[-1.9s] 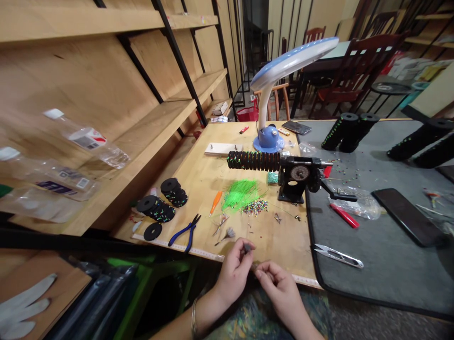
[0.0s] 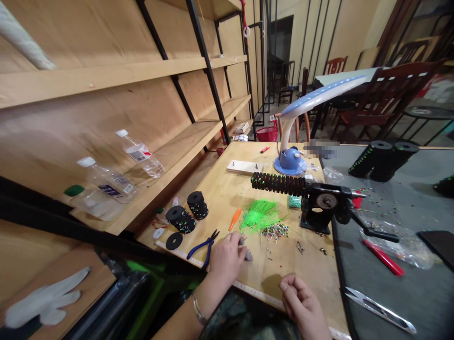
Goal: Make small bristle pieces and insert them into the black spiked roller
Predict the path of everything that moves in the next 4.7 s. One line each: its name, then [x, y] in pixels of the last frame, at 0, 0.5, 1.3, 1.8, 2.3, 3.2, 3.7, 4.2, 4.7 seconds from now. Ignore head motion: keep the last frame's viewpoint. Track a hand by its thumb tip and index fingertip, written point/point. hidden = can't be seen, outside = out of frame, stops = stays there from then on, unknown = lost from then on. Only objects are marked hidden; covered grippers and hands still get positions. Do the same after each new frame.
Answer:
thin wire bunch with orange beads: [240, 242] [241, 238] [275, 286] [273, 282] stops
left hand: [241, 247]/[241, 243] [240, 241]/[241, 239] [276, 291]/[274, 295] [278, 285]/[275, 290] stops
right hand: [282, 280]/[281, 291] [281, 280]/[278, 291] [282, 283]/[278, 292] [285, 284]/[282, 294] [290, 286]/[287, 298] [284, 287]/[283, 303] [283, 286]/[283, 303] [283, 286]/[283, 303] [285, 284]/[283, 296]

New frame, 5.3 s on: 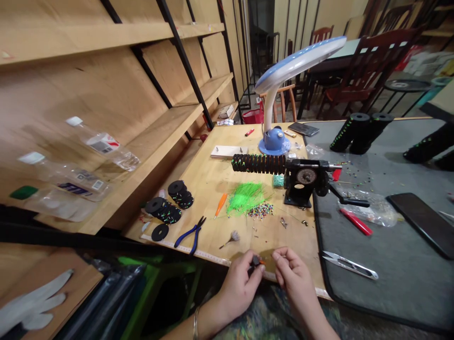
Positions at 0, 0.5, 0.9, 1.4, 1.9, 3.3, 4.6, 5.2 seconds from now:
small gray bead holder: [255, 261] [254, 256] [255, 256] [255, 258] [254, 254] [240, 241] hidden [217, 226]
thin wire bunch with orange beads: [262, 263] [261, 260] [260, 261] [262, 259] hidden [252, 243] [230, 214] [233, 219]
left hand: [263, 265]/[263, 270] [263, 266]/[265, 265] [265, 262]/[267, 266] [265, 261]/[265, 265] [266, 262]/[267, 261] [251, 239]/[253, 242] [227, 214]/[229, 219] [230, 222]/[230, 219]
right hand: [273, 251]/[273, 260] [276, 252]/[276, 262] [272, 254]/[273, 264] [269, 257]/[265, 264] [270, 258]/[275, 267] [275, 265]/[280, 273] [271, 251]/[270, 256] [273, 250]/[272, 257]

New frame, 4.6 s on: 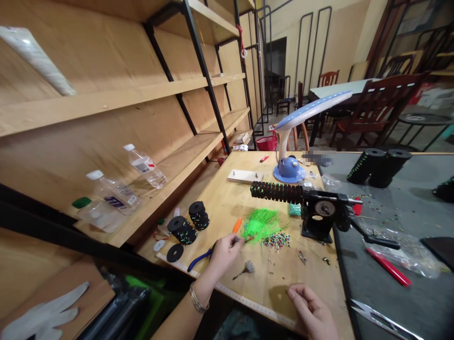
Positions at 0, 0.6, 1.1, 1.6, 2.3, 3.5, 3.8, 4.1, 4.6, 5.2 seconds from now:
small gray bead holder: hidden [235, 253] [272, 286] [270, 295] [268, 319] [273, 339] [269, 335] [268, 332] [268, 334] outside
left hand: [242, 241]/[244, 246] [247, 249]/[247, 246] [290, 301]/[286, 302] [284, 302]/[284, 311] [275, 326]/[270, 332] outside outside outside outside outside
right hand: [290, 289]/[288, 296] [293, 289]/[290, 299] [290, 304]/[289, 316] [296, 310]/[287, 289] [284, 334]/outside outside outside outside outside outside

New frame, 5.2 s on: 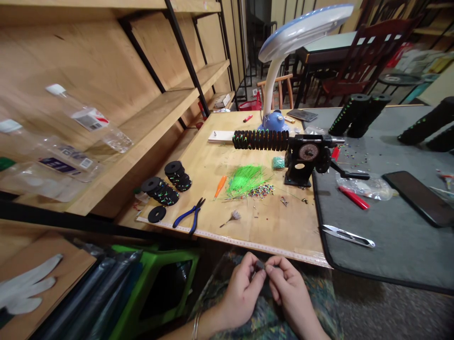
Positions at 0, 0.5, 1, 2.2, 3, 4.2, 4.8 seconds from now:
small gray bead holder: [260, 264] [260, 265] [253, 259] [252, 257] [255, 259] stops
left hand: [264, 268]/[261, 275] [264, 271]/[262, 276] [263, 266]/[262, 271] [258, 258]/[253, 265] [263, 263]/[255, 268] stops

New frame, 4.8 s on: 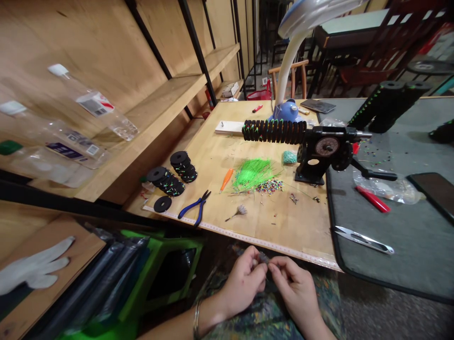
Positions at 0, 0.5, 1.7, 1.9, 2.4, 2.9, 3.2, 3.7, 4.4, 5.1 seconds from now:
small gray bead holder: [262, 258] [262, 256] [258, 256] [255, 257] [256, 253] [250, 247] [246, 242] [260, 244] [259, 241] [231, 207]
left hand: [271, 261]/[263, 266] [270, 259]/[262, 265] [265, 264]/[264, 267] [266, 263]/[267, 266] [262, 256]/[262, 266] [253, 248]/[256, 250] [252, 246]/[255, 247] [276, 253]/[271, 258] [272, 247]/[271, 255] [228, 209]/[232, 211]
right hand: [271, 265]/[268, 269] [271, 267]/[270, 274] [275, 267]/[269, 268] [274, 266]/[269, 269] [273, 268]/[267, 265] [280, 272]/[277, 283] [283, 266]/[283, 275] [281, 261]/[276, 265] [273, 249]/[270, 250] [287, 246]/[283, 254]

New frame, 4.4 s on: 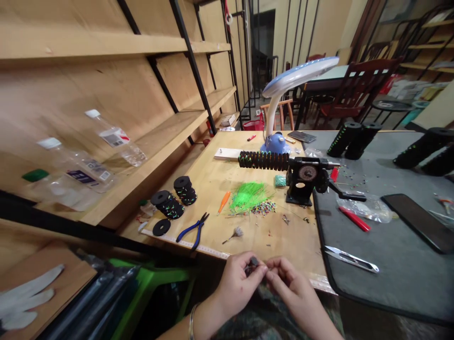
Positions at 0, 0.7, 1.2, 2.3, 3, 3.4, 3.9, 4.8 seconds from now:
small gray bead holder: [254, 262] [228, 228] hidden [226, 218] stops
tiny dark metal fitting: hidden hidden hidden [309, 221] [311, 221] [271, 258] [262, 264] [263, 263]
left hand: [266, 267]/[265, 276] [224, 230]/[229, 233] [221, 228]/[229, 227] [307, 221]/[310, 222] [306, 220]/[313, 220] [273, 259]/[268, 256] [262, 259]/[261, 257] [263, 259]/[261, 257]
right hand: [266, 269]/[265, 271] [279, 265]/[277, 275] unknown

